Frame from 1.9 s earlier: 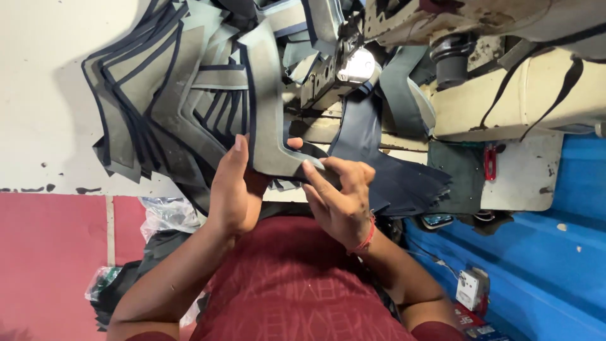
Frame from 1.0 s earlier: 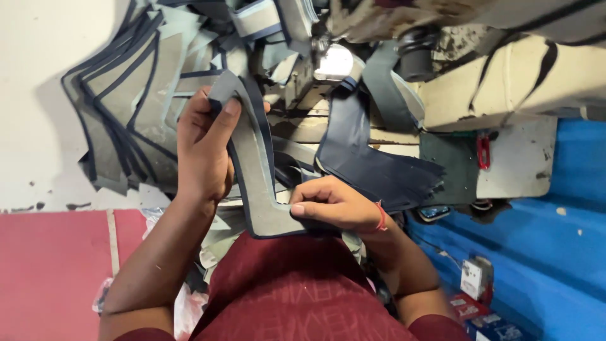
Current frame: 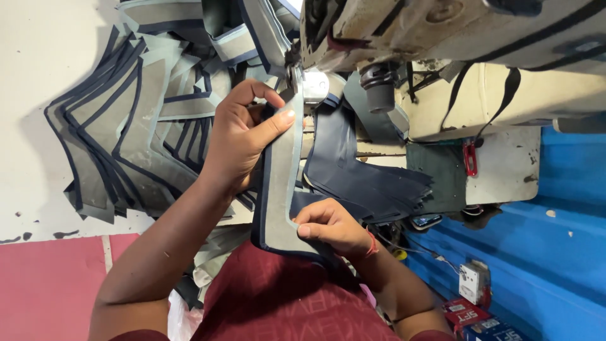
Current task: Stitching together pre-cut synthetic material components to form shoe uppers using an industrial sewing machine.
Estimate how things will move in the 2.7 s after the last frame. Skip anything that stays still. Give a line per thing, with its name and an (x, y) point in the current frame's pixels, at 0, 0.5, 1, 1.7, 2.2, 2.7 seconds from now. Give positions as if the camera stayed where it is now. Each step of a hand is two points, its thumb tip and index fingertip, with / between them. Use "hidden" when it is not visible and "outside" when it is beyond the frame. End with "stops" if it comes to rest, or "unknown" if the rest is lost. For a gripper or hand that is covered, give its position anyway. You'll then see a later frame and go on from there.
grey L-shaped shoe panel with navy trim: (279, 204) (284, 177) (293, 141) (281, 88) (281, 74) (277, 45)
left hand: (290, 119)/(278, 105) (284, 154)/(292, 153) (282, 142)/(286, 124) (271, 44)/(280, 43) (269, 120)/(270, 119) (268, 119)/(267, 112)
right hand: (301, 229)/(298, 235) (311, 202)/(308, 210) (326, 149)/(321, 153) (296, 111)/(291, 114) (298, 114)/(290, 118) (298, 117)/(289, 126)

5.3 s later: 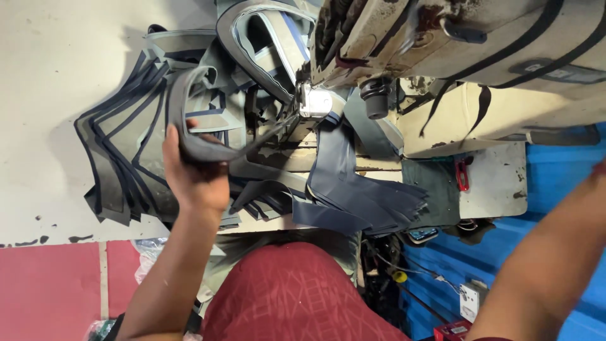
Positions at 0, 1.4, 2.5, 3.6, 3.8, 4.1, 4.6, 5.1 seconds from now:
grey L-shaped shoe panel with navy trim: (197, 144) (283, 118) (279, 207) (279, 144) (283, 146) (281, 146) (280, 137) (278, 127)
left hand: (166, 132)/(191, 124) (275, 110)/(272, 102) (218, 193)/(232, 184) (256, 91)/(259, 113) (265, 104)/(262, 122) (267, 107)/(276, 116) (266, 140)/(265, 122) (261, 113)/(262, 90)
right hand: (601, 137)/(601, 123) (281, 137)/(302, 120) (355, 174)/(354, 170) (311, 151)/(314, 154) (317, 153)/(319, 158) (314, 155)/(316, 159) (311, 149)/(314, 150) (300, 154)/(301, 145)

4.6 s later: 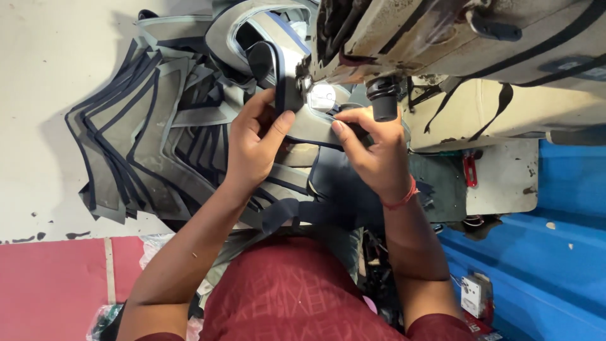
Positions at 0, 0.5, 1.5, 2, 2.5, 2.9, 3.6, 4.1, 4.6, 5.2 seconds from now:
grey L-shaped shoe panel with navy trim: (299, 116) (298, 105) (306, 87) (293, 81) (301, 49) (274, 132) stops
grey L-shaped shoe panel with navy trim: hidden hidden hidden hidden (257, 156) (257, 156) (250, 163) (238, 214) (244, 190) (264, 219)
navy L-shaped lining piece: (308, 210) (308, 210) (308, 210) (308, 210) (308, 210) (280, 206) (252, 268) (217, 209) hidden hidden
left hand: (290, 115)/(288, 97) (285, 87)/(286, 63) (302, 108)/(296, 101) (277, 92)/(269, 60) (301, 44)/(301, 26) (295, 255)/(301, 243) (290, 276)/(300, 263) (223, 195)/(251, 185) (247, 205)/(262, 193) (244, 149)/(251, 139)
right hand: (336, 125)/(339, 126) (324, 131)/(326, 121) unknown

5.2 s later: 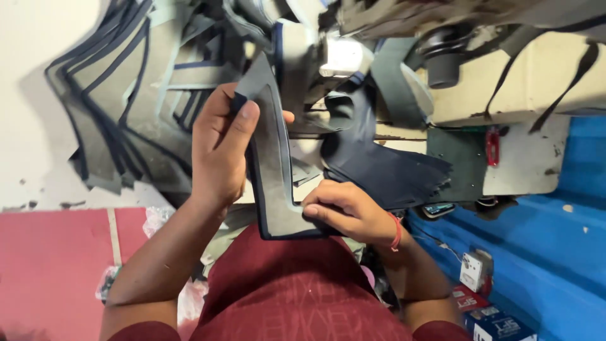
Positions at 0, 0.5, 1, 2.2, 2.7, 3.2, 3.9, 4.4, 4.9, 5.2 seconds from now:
grey L-shaped shoe panel with navy trim: (276, 189) (305, 181) (298, 175) (309, 156) (312, 155) (309, 139) (319, 54) (316, 50) (315, 21) outside
left hand: (253, 107)/(262, 97) (307, 99)/(302, 72) (305, 90)/(309, 76) (278, 111)/(269, 90) (309, 136)/(326, 136) (301, 141)/(312, 129) (315, 78)/(304, 73) (299, 61)/(292, 69) (288, 83)/(287, 80) (286, 41)/(291, 46)
right hand: (309, 213)/(308, 213) (323, 213)/(319, 216) (315, 205)/(309, 210) (331, 187)/(325, 187) (335, 191)/(328, 194) (335, 169)/(330, 174) (349, 82)/(353, 92) (327, 88)/(321, 88) (330, 80)/(320, 90) (325, 76)/(315, 87)

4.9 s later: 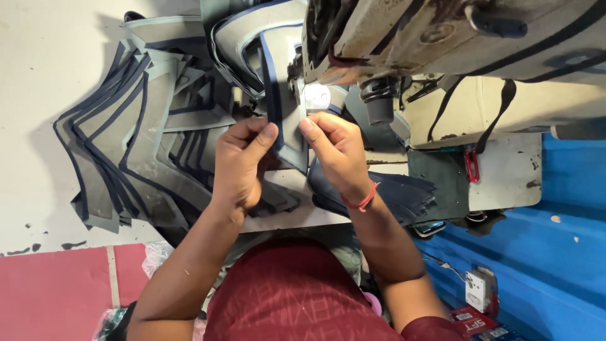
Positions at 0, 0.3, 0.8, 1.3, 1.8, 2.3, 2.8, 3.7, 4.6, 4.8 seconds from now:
grey L-shaped shoe panel with navy trim: (284, 81) (280, 50) (267, 70) (267, 70) hidden hidden hidden hidden hidden hidden
navy L-shaped lining piece: (379, 192) (379, 192) (379, 192) (329, 191) (324, 182) (464, 193) (280, 305) (232, 241) (245, 232) hidden
grey L-shaped shoe panel with navy trim: hidden hidden hidden (222, 182) (222, 182) (222, 182) (226, 184) (239, 199) (255, 234) (264, 234)
navy L-shaped lining piece: hidden hidden hidden hidden hidden (328, 190) (305, 187) stops
left hand: (270, 128)/(270, 125) (266, 94)/(270, 97) (255, 120)/(257, 95) (299, 203)/(304, 193) (306, 211)/(306, 183) (326, 218)/(323, 190) (300, 310)/(305, 294) (236, 208)/(252, 195) (247, 174)/(259, 163) (259, 173)/(257, 155)
right hand: (304, 124)/(298, 132) (300, 121)/(293, 130) (275, 226)/(275, 218) (337, 180)/(338, 179) (363, 171)/(362, 169) (474, 214)/(473, 211) (248, 202)/(245, 183) (282, 232)/(277, 211) (296, 255)/(295, 248) (300, 257)/(301, 252)

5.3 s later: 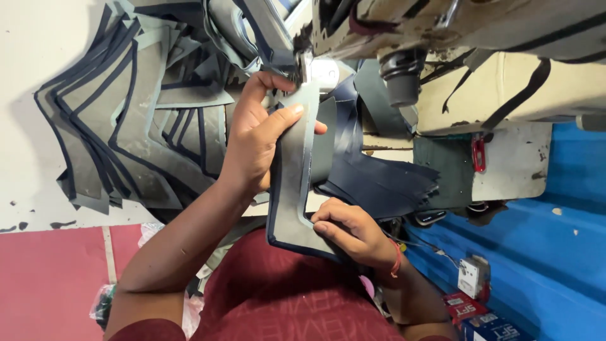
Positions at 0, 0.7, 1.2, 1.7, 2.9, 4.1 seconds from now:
grey L-shaped shoe panel with navy trim: (290, 194) (291, 168) (298, 126) (302, 81) (285, 25) (288, 35)
navy L-shaped lining piece: (322, 147) (322, 147) (322, 147) (322, 147) (322, 147) (305, 216)
left hand: (298, 109)/(288, 86) (288, 159)/(302, 153) (294, 129)/(303, 120) (287, 77)/(282, 79) (271, 49)/(272, 58) (294, 227)/(306, 214)
right hand: (319, 227)/(316, 227) (319, 195)/(313, 194) (337, 138)/(336, 151) (328, 97)/(327, 97) (310, 97)/(299, 105) (272, 182)/(273, 163)

